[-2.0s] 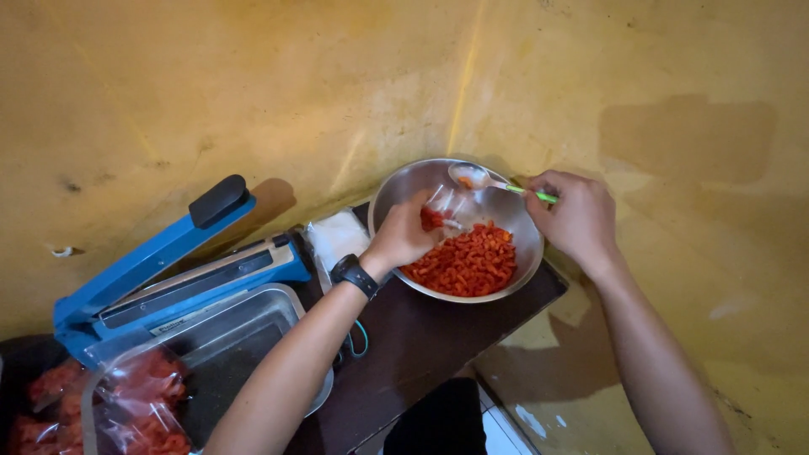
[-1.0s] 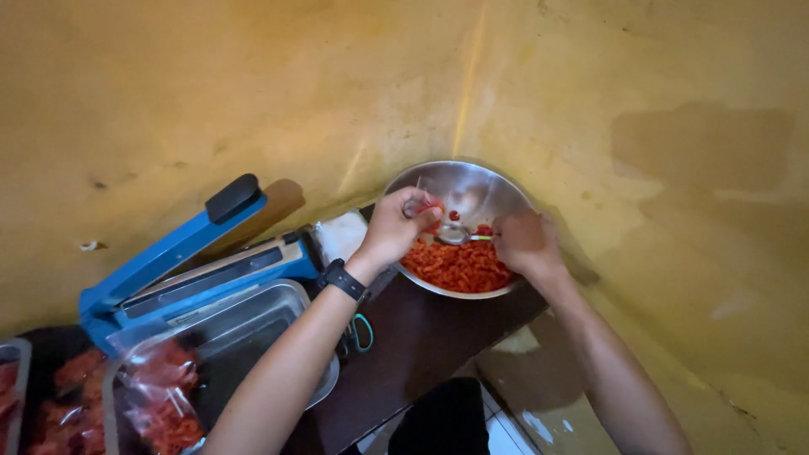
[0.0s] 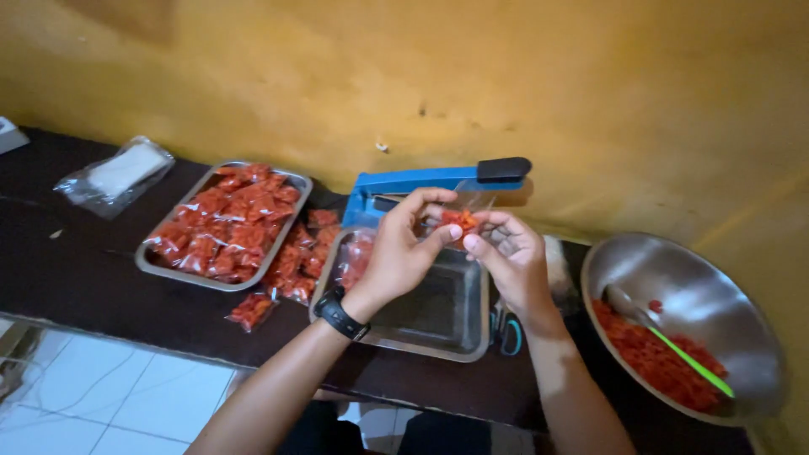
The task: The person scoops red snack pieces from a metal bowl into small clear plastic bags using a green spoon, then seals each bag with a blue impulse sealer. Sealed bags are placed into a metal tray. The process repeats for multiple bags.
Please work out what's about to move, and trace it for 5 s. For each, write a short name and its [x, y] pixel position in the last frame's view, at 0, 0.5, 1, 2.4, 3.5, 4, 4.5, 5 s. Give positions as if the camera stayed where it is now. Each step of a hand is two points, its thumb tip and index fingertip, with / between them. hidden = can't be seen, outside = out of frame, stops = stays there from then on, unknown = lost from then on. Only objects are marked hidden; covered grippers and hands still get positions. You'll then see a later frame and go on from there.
small clear bag of red snacks: [461, 217] [481, 220] [478, 246] [482, 253] [478, 245] stops
left hand: [458, 230]/[455, 196] [484, 237]/[486, 207] [481, 256]/[483, 232] [475, 257]/[477, 230] [463, 244]/[470, 222] [466, 244]/[472, 222] [467, 251]/[469, 224] [470, 256]/[473, 223]
right hand: [468, 239]/[475, 218] [487, 232]/[491, 225] [496, 252]/[493, 248] [486, 256]/[491, 240] stops

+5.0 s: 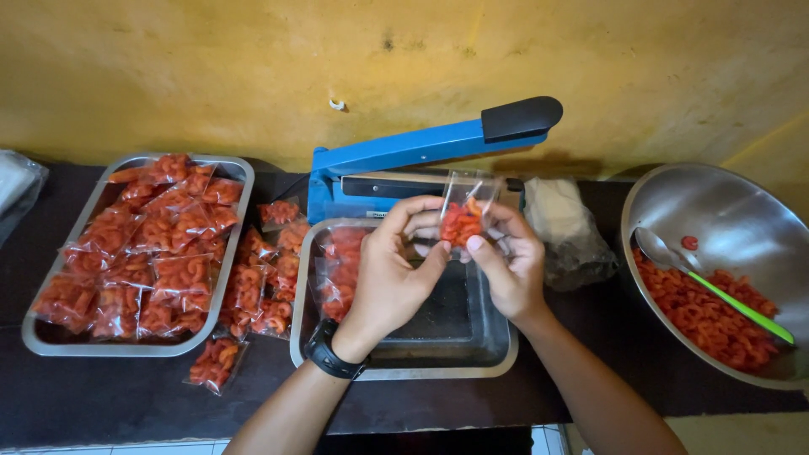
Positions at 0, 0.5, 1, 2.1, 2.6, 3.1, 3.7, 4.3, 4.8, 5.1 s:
small clear bag of red snacks: [464, 217] [459, 236] [461, 245] [463, 243] [463, 238] [468, 237] [468, 235] [467, 244] stops
left hand: [451, 245]/[448, 199] [458, 245]/[462, 217] [458, 242]/[472, 234] [464, 246]/[465, 222] [473, 254]/[471, 218] [467, 254]/[460, 233] [471, 259]/[467, 205] [469, 249]/[475, 235] [462, 238]/[468, 235] [456, 232]/[469, 233]
right hand: [472, 238]/[475, 205] [479, 233]/[474, 221] [488, 234]/[477, 214] [495, 232]/[492, 222] [491, 238]/[487, 222] [514, 234]/[529, 190] [498, 227]/[497, 212] [485, 240]/[489, 222] [487, 234]/[482, 236] [476, 242]/[474, 236]

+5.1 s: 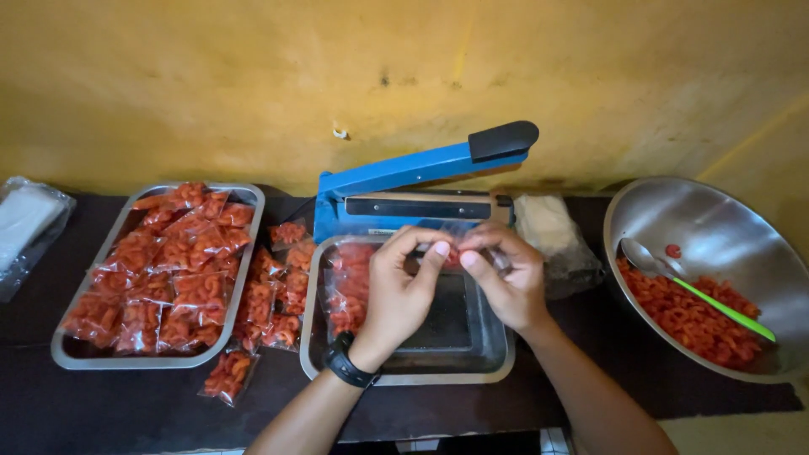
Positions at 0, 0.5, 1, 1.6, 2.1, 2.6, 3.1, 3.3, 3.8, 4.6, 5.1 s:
small clear bag of red snacks: [453, 250] [453, 252] [454, 238] [455, 242] [452, 246] [455, 259] [463, 248] [484, 240] [456, 253] [463, 290] [439, 257]
left hand: [443, 241]/[454, 241] [441, 241]/[455, 240] [449, 248]/[454, 236] [461, 259]/[459, 234] [451, 249]/[444, 239] [454, 250]/[457, 243] [448, 252]/[429, 208] [398, 225]/[406, 202] [462, 268]/[456, 226] [467, 285]/[462, 246] [440, 249]/[439, 248]
right hand: [462, 250]/[460, 245] [459, 255]/[476, 234] [461, 255]/[470, 225] [479, 236]/[477, 225] [463, 248]/[461, 246] [466, 251]/[471, 226] [490, 235]/[494, 226] [500, 228]/[500, 225] [468, 246]/[473, 227] [470, 271]/[473, 273] [444, 241]/[452, 245]

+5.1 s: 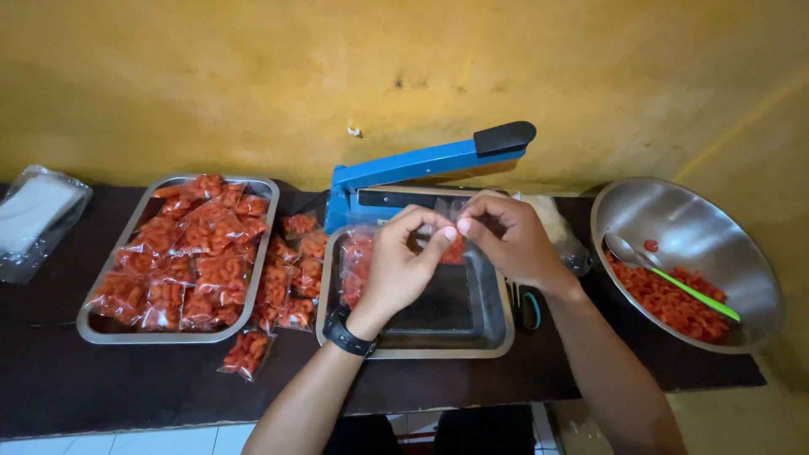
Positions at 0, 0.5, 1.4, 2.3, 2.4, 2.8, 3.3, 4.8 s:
small clear bag of red snacks: [451, 239] [444, 241] [451, 218] [452, 232] [452, 233] [454, 224] [457, 227] [447, 235]
left hand: [453, 231]/[452, 230] [450, 232]/[447, 225] [447, 237]/[447, 217] [459, 248]/[455, 230] [460, 248]/[456, 230] [458, 241]/[448, 228] [459, 237]/[457, 222] [458, 247]/[457, 228]
right hand: [456, 225]/[462, 229] [451, 224]/[453, 224] [461, 227]/[463, 215] [461, 230]/[454, 223] [463, 232]/[457, 225] [467, 231]/[464, 219] [475, 228]/[472, 222] [459, 235]/[465, 222]

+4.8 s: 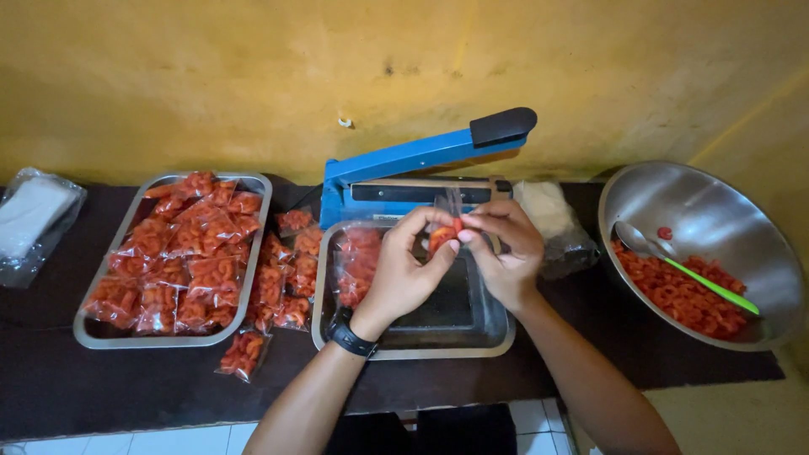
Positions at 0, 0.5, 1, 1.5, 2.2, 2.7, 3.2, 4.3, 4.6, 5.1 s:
small clear bag of red snacks: [445, 230] [451, 226] [461, 232] [457, 238] [457, 224] [456, 214] [451, 222] [451, 221] [463, 218] [449, 234]
left hand: [456, 242]/[456, 223] [456, 234]/[466, 215] [458, 233]/[465, 222] [452, 229]/[455, 225] [446, 226]/[450, 216] [453, 231]/[458, 225] [449, 230]/[446, 205] [453, 236]/[433, 190] [443, 231]/[449, 216] [456, 246]/[455, 203]
right hand: [459, 229]/[464, 215] [468, 233]/[491, 194] [468, 226]/[467, 224] [468, 223]/[465, 227] [474, 223]/[470, 224] [480, 228]/[475, 226] [467, 232]/[474, 217] [469, 229]/[474, 222] [480, 222]/[483, 217] [466, 239]/[471, 234]

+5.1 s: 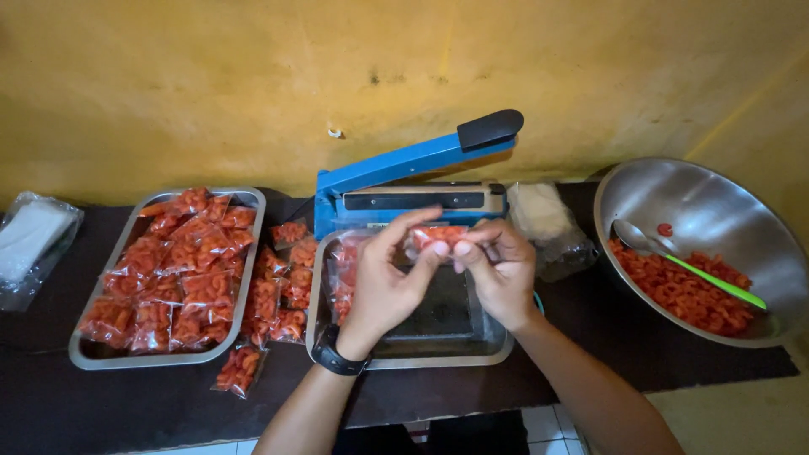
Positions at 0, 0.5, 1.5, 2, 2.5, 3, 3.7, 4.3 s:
small clear bag of red snacks: [440, 238] [436, 239] [455, 225] [450, 238] [443, 224] [435, 231] stops
left hand: [446, 249]/[442, 207] [440, 237]/[445, 224] [430, 240]/[436, 258] [446, 254]/[456, 217] [437, 240]/[426, 217] [427, 233]/[428, 218] [427, 239]/[434, 219] [421, 234]/[433, 222]
right hand: [457, 242]/[463, 237] [456, 244]/[459, 267] [475, 232]/[473, 254] [474, 227]/[472, 258] [458, 234]/[455, 223] [465, 226]/[459, 219] [461, 238]/[459, 232] [450, 242]/[450, 264]

